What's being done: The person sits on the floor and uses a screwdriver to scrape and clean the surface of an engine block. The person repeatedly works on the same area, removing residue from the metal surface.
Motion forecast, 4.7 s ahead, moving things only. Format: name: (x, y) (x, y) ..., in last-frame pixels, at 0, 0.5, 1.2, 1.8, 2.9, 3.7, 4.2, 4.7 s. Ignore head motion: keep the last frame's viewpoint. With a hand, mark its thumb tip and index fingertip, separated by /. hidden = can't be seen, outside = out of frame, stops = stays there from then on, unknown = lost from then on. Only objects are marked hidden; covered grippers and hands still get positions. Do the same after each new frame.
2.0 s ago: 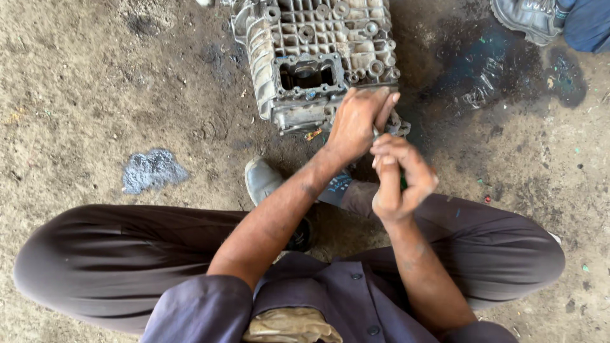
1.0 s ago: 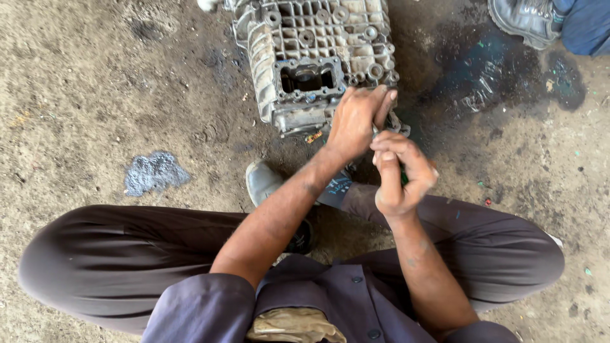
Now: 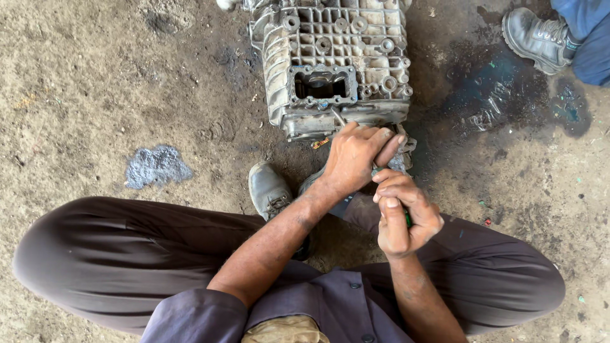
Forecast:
green-handled screwdriver: (374, 168) (361, 170) (362, 161) (356, 161) (366, 157) (357, 187) (401, 167) (399, 113)
left hand: (399, 141)/(385, 143) (387, 132)/(372, 141) (385, 125)/(369, 136) (381, 127)/(364, 139) (385, 147)/(369, 140) (359, 188)/(369, 169) (378, 167)/(381, 147) (362, 138)/(364, 128)
right hand: (392, 195)/(385, 190) (377, 189)/(367, 184) (377, 183)/(366, 177) (371, 183)/(362, 178) (383, 173)/(376, 165) (376, 204)/(353, 202) (438, 176)/(433, 166) (375, 118)/(375, 111)

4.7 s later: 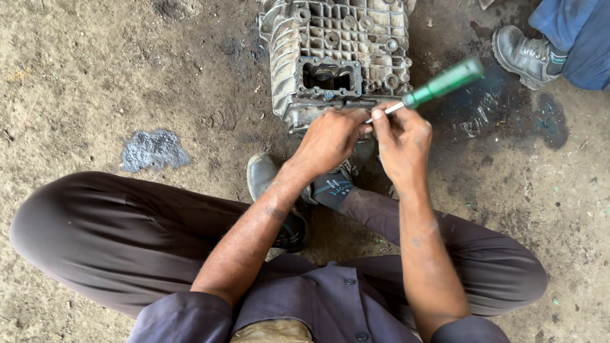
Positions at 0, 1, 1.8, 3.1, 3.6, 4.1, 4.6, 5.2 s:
green-handled screwdriver: (397, 107) (437, 63) (412, 47) (409, 51) (408, 49) (408, 55) (404, 56) (410, 51)
left hand: (361, 129)/(363, 121) (343, 79)/(346, 67) (432, 57)/(436, 14) (409, 61)/(407, 56) (405, 59)/(406, 54) (403, 64)/(406, 58) stops
right hand: (376, 110)/(375, 103) (402, 68)/(395, 70) (384, 79)/(387, 86) (381, 83)/(381, 88) stops

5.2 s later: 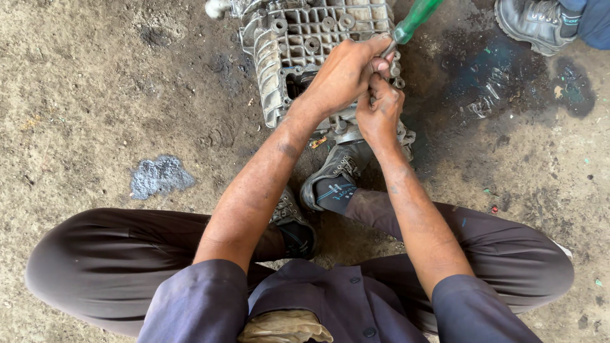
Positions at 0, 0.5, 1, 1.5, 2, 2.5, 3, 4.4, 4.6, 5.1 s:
green-handled screwdriver: (390, 49) (384, 56) (385, 56) (390, 48) (391, 53) (382, 51) (346, 72) (354, 152) (344, 170) (351, 172)
left hand: (387, 65)/(383, 62) (379, 63)/(380, 63) (373, 64)/(382, 60) (386, 61)/(385, 55) (388, 67)/(387, 61) (384, 67)/(381, 62) (349, 86)/(346, 79) (339, 129)/(349, 107) (335, 144)/(344, 119) (327, 157)/(340, 130)
right hand: (364, 86)/(362, 87) (363, 87)/(360, 85) (363, 83)/(362, 82) (365, 84)/(362, 85) (367, 85)/(365, 85) (359, 87)/(356, 84) (331, 99)/(330, 88) (341, 119)/(335, 113) (341, 136)/(337, 124) (326, 151)/(332, 150)

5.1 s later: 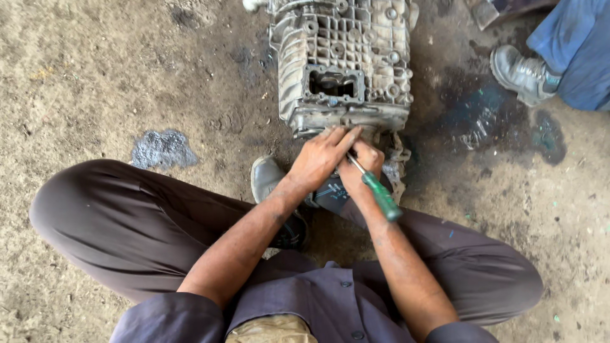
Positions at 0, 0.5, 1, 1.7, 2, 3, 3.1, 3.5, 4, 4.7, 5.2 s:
green-handled screwdriver: (358, 167) (364, 122) (411, 118) (408, 106) (417, 111) (411, 108) (410, 108) (411, 110) (404, 109) (394, 110) (385, 111)
left hand: (338, 151)/(355, 126) (330, 132)/(339, 111) (419, 102)/(404, 105) (407, 87)/(391, 94) (418, 91)/(401, 98) (414, 88)/(399, 94) (414, 89)/(397, 97) (413, 90)/(396, 98) (409, 90)/(392, 96) (403, 92)/(385, 97) (396, 93)/(380, 98)
right hand: (339, 144)/(344, 143) (410, 121)/(406, 119) (495, 112)/(477, 123) (495, 91)/(469, 102) (509, 99)/(480, 113) (503, 99)/(476, 110) (501, 100)/(475, 111) (498, 102)/(474, 112) (492, 104)/(467, 114) (480, 107)/(457, 119) (469, 115)/(446, 123)

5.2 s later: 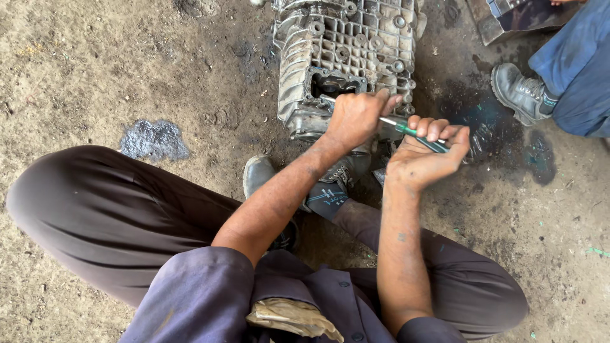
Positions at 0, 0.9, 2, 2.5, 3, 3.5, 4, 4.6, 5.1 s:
green-handled screwdriver: (388, 121) (364, 133) (338, 159) (339, 172) (335, 162) (343, 174) (370, 154) (383, 88) (387, 91)
left hand: (401, 104)/(384, 107) (384, 111)/(364, 119) (363, 154)/(362, 138) (360, 169)/(364, 148) (352, 156)/(359, 136) (366, 168)/(363, 149) (375, 160)/(385, 141) (365, 106)/(362, 98) (354, 99)/(358, 93)
right hand: (473, 134)/(449, 140) (428, 149)/(406, 153) (353, 178)/(330, 175) (339, 190)/(332, 186) (344, 178)/(329, 177) (360, 189)/(335, 189) (368, 161)/(375, 148) (391, 68)/(393, 69) (358, 91)/(362, 89)

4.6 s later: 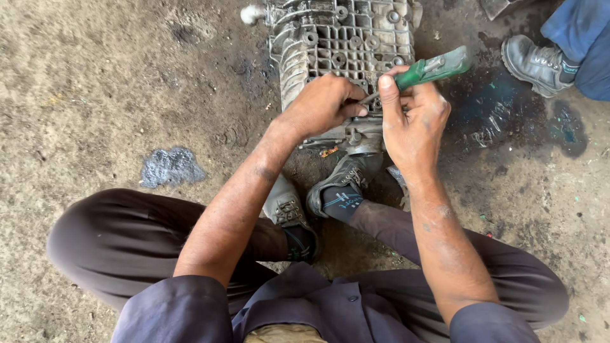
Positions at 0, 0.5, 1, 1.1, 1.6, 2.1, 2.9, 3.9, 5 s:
green-handled screwdriver: (379, 92) (386, 92) (388, 84) (380, 75) (391, 80) (389, 80) (379, 84) (462, 56) hidden
left hand: (365, 111)/(361, 103) (353, 104)/(357, 98) (349, 90)/(348, 68) (378, 96)/(373, 73) (389, 98)/(387, 90) (386, 94)/(380, 88) (382, 95)/(383, 89) (453, 56)/(436, 38) outside
right hand: (383, 76)/(387, 75) (355, 96)/(359, 94) (347, 104)/(356, 96) (347, 106)/(356, 98) (354, 110)/(359, 113) (351, 109)/(357, 109) (348, 116)/(354, 110) (430, 49)/(426, 51) outside

